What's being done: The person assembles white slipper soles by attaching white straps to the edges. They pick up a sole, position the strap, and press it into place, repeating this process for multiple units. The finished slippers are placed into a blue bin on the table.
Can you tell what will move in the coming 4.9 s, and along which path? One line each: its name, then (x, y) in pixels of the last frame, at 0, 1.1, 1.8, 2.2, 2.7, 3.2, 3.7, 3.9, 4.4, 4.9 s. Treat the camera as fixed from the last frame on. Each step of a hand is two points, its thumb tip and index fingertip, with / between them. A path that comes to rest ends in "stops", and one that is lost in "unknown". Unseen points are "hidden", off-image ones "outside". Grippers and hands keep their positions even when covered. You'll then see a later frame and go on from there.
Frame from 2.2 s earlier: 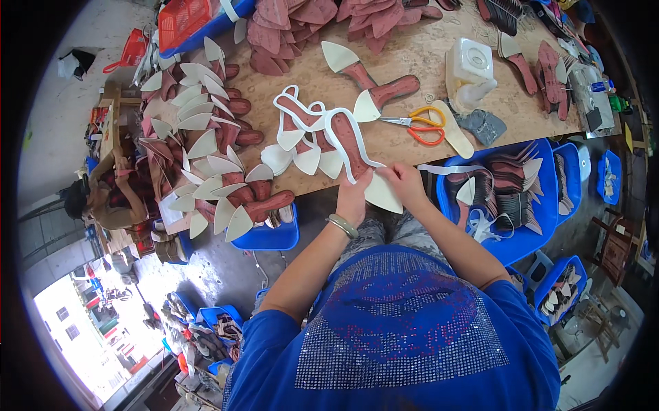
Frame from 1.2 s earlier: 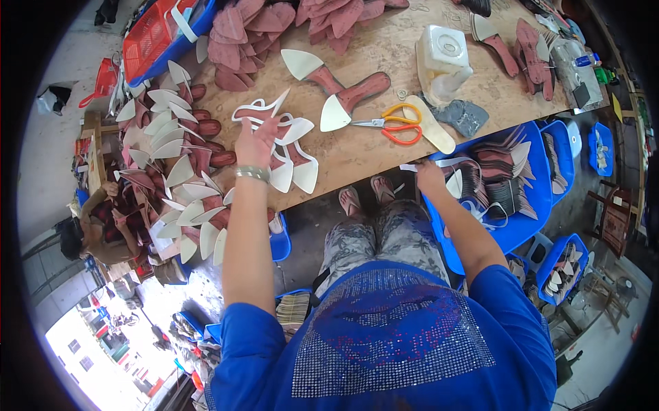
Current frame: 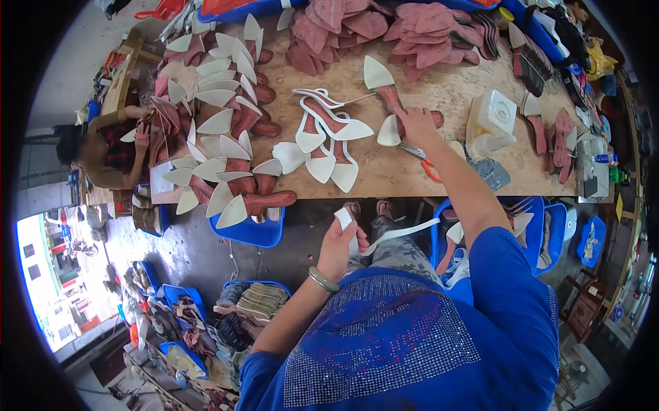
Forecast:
red insole with pointed cream toe: (406, 126) (426, 224) (313, 265) (312, 275) (299, 296) (293, 291) (269, 294) (272, 297) (292, 293) (327, 247)
long white edging strap: (379, 238) (408, 180) (364, 217) (359, 225) (349, 241) (342, 252) (310, 225) (306, 216) (331, 220) (362, 243)
left hand: (354, 222)/(355, 213) (405, 246)/(426, 230) (302, 206)/(326, 180) (305, 212)/(331, 189) (305, 229)/(325, 204) (311, 229)/(320, 201) (247, 222)/(295, 162) (253, 222)/(289, 171) (299, 214)/(334, 191) (336, 182)/(372, 163)
right hand: (407, 122)/(401, 113) (419, 154)/(399, 151) (364, 195)/(361, 182) (358, 204)/(358, 192) (348, 226)/(356, 215) (336, 232)/(338, 223) (342, 213)/(331, 199) (343, 209)/(335, 198) (344, 234)/(348, 229) (356, 194)/(371, 187)

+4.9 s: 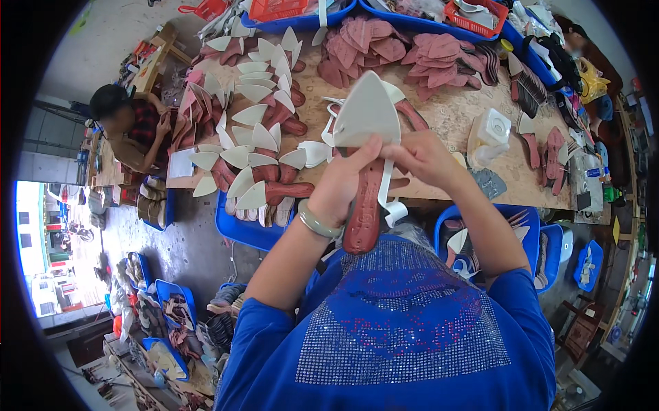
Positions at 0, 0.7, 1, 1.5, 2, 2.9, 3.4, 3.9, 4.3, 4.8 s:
red insole with pointed cream toe: (369, 166) (308, 165) (300, 174) (354, 158) (366, 210) (363, 183) (361, 202) (435, 191) (432, 181) (392, 171)
long white edging strap: (386, 190) (368, 180) (369, 196) (396, 168) (400, 192) (350, 134) (333, 142) (445, 145) (444, 128) (389, 104)
left hand: (372, 136)/(394, 135) (333, 151)/(351, 139) (315, 158)/(335, 139) (376, 221)/(364, 193) (388, 219)/(378, 213) (340, 140)/(362, 130) (353, 165)/(360, 164) (448, 167)/(448, 165) (455, 150)/(452, 150) (406, 123)/(401, 123)
right hand: (384, 151)/(393, 154) (389, 186)/(383, 175) (383, 204)/(379, 197) (405, 172)/(408, 170) (412, 174)/(402, 153) (375, 169)/(373, 154) (362, 185)/(358, 177) (446, 201)/(448, 191) (434, 192)/(435, 183) (411, 188)/(408, 180)

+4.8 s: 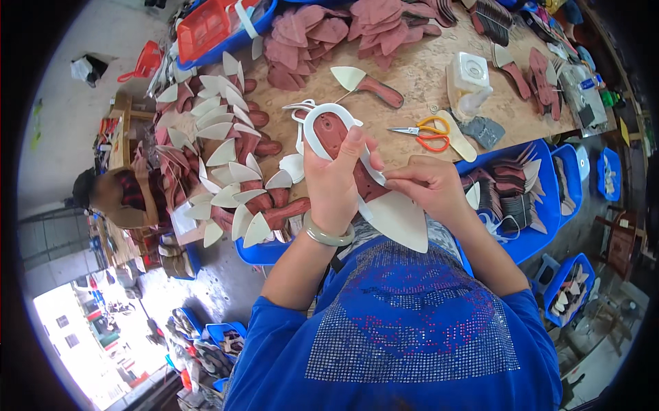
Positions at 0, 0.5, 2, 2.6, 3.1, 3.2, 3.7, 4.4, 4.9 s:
red insole with pointed cream toe: (364, 180) (344, 175) (329, 174) (312, 177) (317, 175) (319, 172) (337, 179) (369, 62) (408, 184)
long white edging strap: (334, 108) (316, 107) (307, 106) (287, 102) (285, 100) (289, 97) (339, 116) (386, 56) (407, 165)
orange-handled scissors: (424, 133) (424, 133) (424, 133) (424, 133) (424, 133) (423, 133) (419, 134) (475, 139) (428, 170)
left hand: (356, 126)/(354, 125) (357, 174)/(364, 162) (344, 180)/(341, 165) (332, 199)/(341, 174) (339, 195)/(355, 176) (339, 191)/(356, 174) (347, 207)/(348, 184) (372, 93)/(365, 72) (398, 170)/(393, 150)
right hand: (394, 187)/(388, 178) (368, 172)/(362, 167) (359, 185)/(359, 188) (362, 171)/(348, 161) (374, 144)/(366, 137) (389, 135)/(387, 131) (426, 134)/(423, 119) (473, 143)/(469, 124) (436, 201)/(430, 176)

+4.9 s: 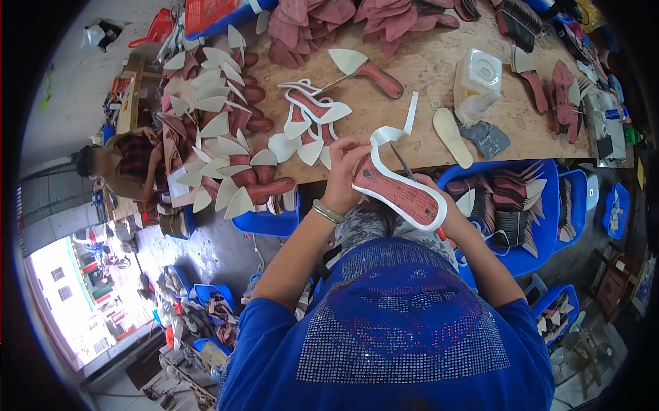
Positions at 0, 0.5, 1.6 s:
red insole with pointed cream toe: (381, 185) (369, 184) (283, 158)
long white edging strap: (383, 164) (368, 166) (258, 107)
orange-handled scissors: (408, 173) (378, 166) (423, 141)
left hand: (374, 168)/(368, 146) (360, 175)/(355, 152) (296, 172)/(318, 159)
right hand: (410, 206)/(410, 179) (386, 198)/(385, 171) (426, 144)/(434, 131)

